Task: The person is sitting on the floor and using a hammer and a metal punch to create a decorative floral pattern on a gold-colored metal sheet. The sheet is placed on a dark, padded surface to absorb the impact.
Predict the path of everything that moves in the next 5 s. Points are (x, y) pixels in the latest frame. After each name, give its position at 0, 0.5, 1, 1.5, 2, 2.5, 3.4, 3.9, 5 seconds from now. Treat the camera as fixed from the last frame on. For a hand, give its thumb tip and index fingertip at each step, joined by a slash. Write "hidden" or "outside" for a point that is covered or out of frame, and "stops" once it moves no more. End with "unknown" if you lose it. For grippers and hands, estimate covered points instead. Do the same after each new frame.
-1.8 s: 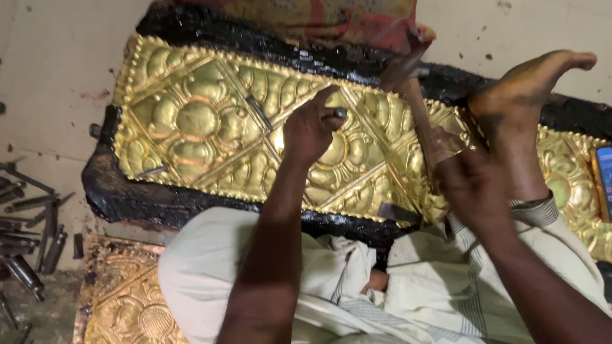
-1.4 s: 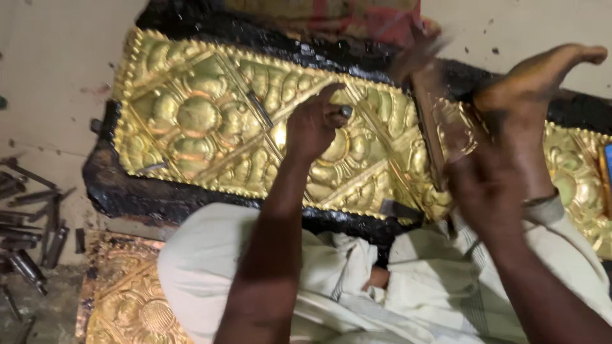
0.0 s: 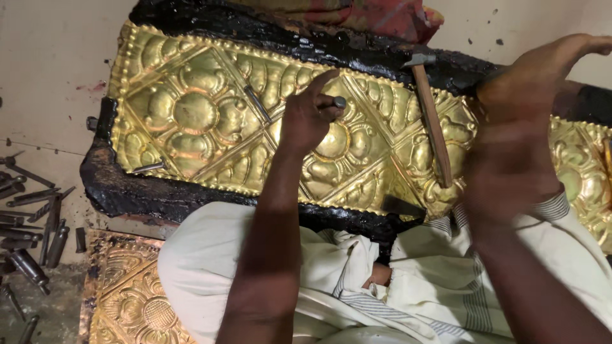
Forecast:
ball-peen hammer with wooden handle: (512, 119) (474, 106) (379, 105) (390, 106) (395, 49) (432, 71) (500, 36) (372, 94) (362, 128)
steel punch: (335, 104) (331, 103) (325, 94) (317, 106) (310, 96) (300, 98) (312, 104) (306, 110) (303, 115)
left hand: (341, 109)/(336, 70) (338, 108)/(327, 66) (331, 103)/(318, 59) (323, 105)/(308, 65) (317, 102)/(298, 71) (312, 96)/(303, 77) (319, 110)/(307, 79) (311, 107)/(300, 81) (306, 119)/(292, 90)
right hand: (502, 130)/(500, 114) (478, 123)/(470, 119) (415, 145)/(410, 122) (413, 137)/(414, 100) (416, 134)/(422, 98) (435, 142)/(460, 78) (417, 133)/(446, 68) (397, 158)/(400, 119) (381, 173)/(367, 129)

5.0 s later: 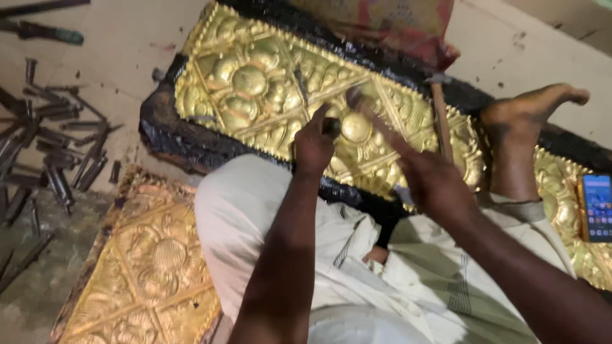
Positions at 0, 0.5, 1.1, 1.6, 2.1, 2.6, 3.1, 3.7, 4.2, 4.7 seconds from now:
ball-peen hammer with wooden handle: (387, 134) (379, 140) (366, 142) (379, 145) (403, 147) (413, 167) (446, 155) (376, 171) (382, 170) (396, 171)
steel punch: (330, 127) (326, 134) (324, 133) (328, 138) (327, 129) (333, 137) (336, 140) (333, 147) stops
left hand: (332, 132)/(326, 104) (329, 134)/(327, 118) (331, 136)/(322, 111) (323, 133)/(322, 116) (326, 133)/(328, 111) (335, 139)/(344, 126) (332, 136)/(345, 124) (334, 144)/(343, 121) (329, 141)/(338, 127) (329, 148)/(339, 132)
right hand: (396, 175)/(393, 133) (398, 178)/(398, 141) (385, 182)/(374, 144) (393, 184)/(387, 148) (412, 181)/(418, 155) (420, 205)/(429, 177) (431, 197)/(442, 172) (385, 205)/(384, 175) (392, 214)/(397, 177) (407, 212)/(420, 183)

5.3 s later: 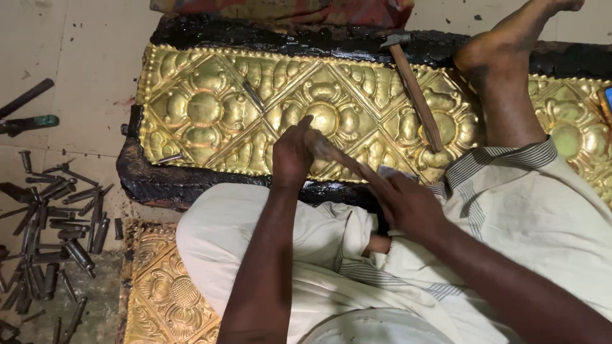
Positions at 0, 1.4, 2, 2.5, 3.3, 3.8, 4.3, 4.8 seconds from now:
ball-peen hammer with wooden handle: (354, 166) (388, 157) (378, 164) (379, 152) (366, 163) (377, 152) (418, 167) (367, 157)
steel punch: (311, 140) (305, 129) (313, 147) (317, 144) (319, 145) (325, 136) stops
left hand: (310, 137)/(310, 117) (305, 132)/(309, 122) (313, 144)/(314, 129) (318, 140)/(320, 125) (319, 140)/(319, 131) (322, 137)/(322, 127) (326, 134)/(326, 127) (327, 136)/(329, 127)
right hand: (385, 199)/(375, 173) (398, 188)/(404, 159) (386, 189)/(389, 154) (390, 182)/(393, 147) (374, 189)/(373, 155) (385, 184)/(389, 154) (404, 178)/(410, 145) (377, 187)/(380, 154)

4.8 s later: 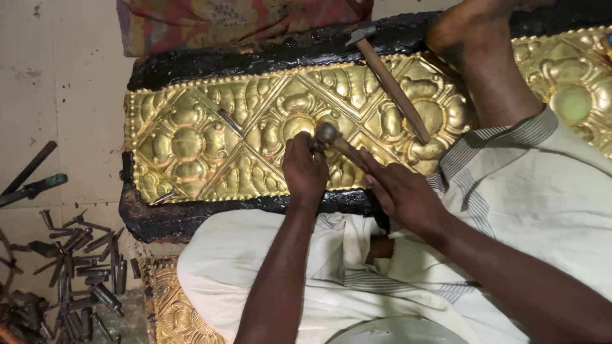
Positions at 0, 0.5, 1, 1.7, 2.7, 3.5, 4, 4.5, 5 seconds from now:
ball-peen hammer with wooden handle: (356, 159) (417, 153) (429, 121) (424, 106) (532, 130) (544, 158) (383, 165) (450, 148) (429, 144)
steel punch: (314, 144) (264, 128) (268, 122) (318, 114) (333, 120) (338, 128) (339, 137) (334, 136) (334, 110)
left hand: (315, 144)/(313, 135) (261, 127)/(255, 119) (273, 127)/(262, 112) (320, 115)/(320, 93) (332, 123)/(334, 100) (337, 125)/(344, 109) (335, 133)/(353, 105) (328, 142)/(356, 104) (334, 115)/(331, 73)
right hand: (373, 187)/(368, 154) (404, 173)/(421, 145) (400, 142)/(405, 119) (418, 160)/(424, 133) (449, 159)/(449, 142) (456, 178)/(468, 158) (411, 186)/(417, 155) (419, 186)/(432, 159) (423, 178)/(432, 153)

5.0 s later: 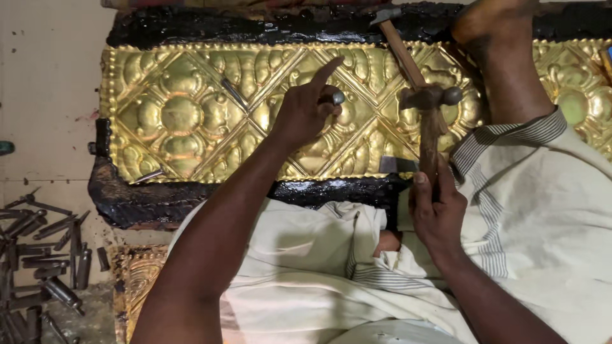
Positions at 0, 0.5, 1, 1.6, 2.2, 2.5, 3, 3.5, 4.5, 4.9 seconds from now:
ball-peen hammer with wooden handle: (429, 141) (386, 146) (436, 148) (510, 121) (420, 78) outside (497, 14) (397, 44) (373, 73) (369, 99)
steel punch: (335, 98) (339, 122) (340, 126) (269, 77) (295, 82) (302, 84) stops
left hand: (334, 104)/(336, 59) (333, 122)/(356, 91) (331, 130)/(357, 99) (286, 77)/(282, 61) (304, 88)/(296, 62) (311, 89)/(297, 57) (317, 92)/(299, 54) (310, 94)/(288, 53) (315, 95)/(299, 53) (311, 95)/(302, 58)
right hand: (421, 174)/(431, 150) (396, 173)/(404, 148) (408, 183)/(419, 157) (453, 148)/(460, 138) (429, 117)/(443, 73) (401, 77)/(403, 46) (422, 57)/(418, 54) (420, 32)/(413, 23) (397, 89)/(404, 82) (400, 100)/(402, 91)

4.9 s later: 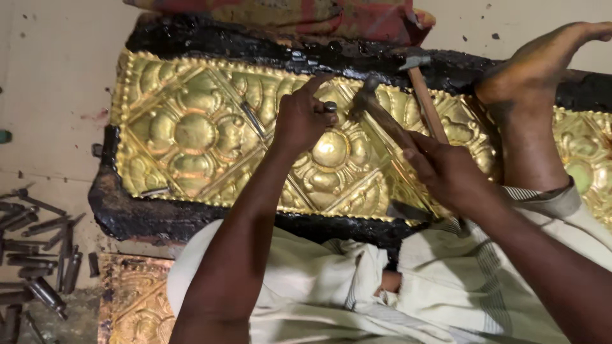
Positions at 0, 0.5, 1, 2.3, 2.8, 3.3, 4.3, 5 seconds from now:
ball-peen hammer with wooden handle: (392, 129) (380, 115) (392, 129) (400, 144) (418, 155) (495, 132) (502, 179) (457, 154)
steel punch: (326, 108) (325, 107) (334, 109) (342, 117) (345, 119) (347, 123) (351, 132) (342, 118)
left hand: (334, 116)/(331, 78) (330, 112)/(329, 83) (336, 115)/(336, 79) (339, 115)/(351, 91) (341, 117)/(357, 93) (343, 121)/(358, 100) (350, 130)/(363, 113) (350, 124)/(359, 109)
right hand: (423, 136)/(424, 126) (429, 129)/(431, 134) (430, 130)/(427, 113) (415, 168)/(418, 153) (428, 182)/(424, 170) (473, 185)/(465, 182) (440, 194)/(444, 176) (445, 196)/(458, 167)

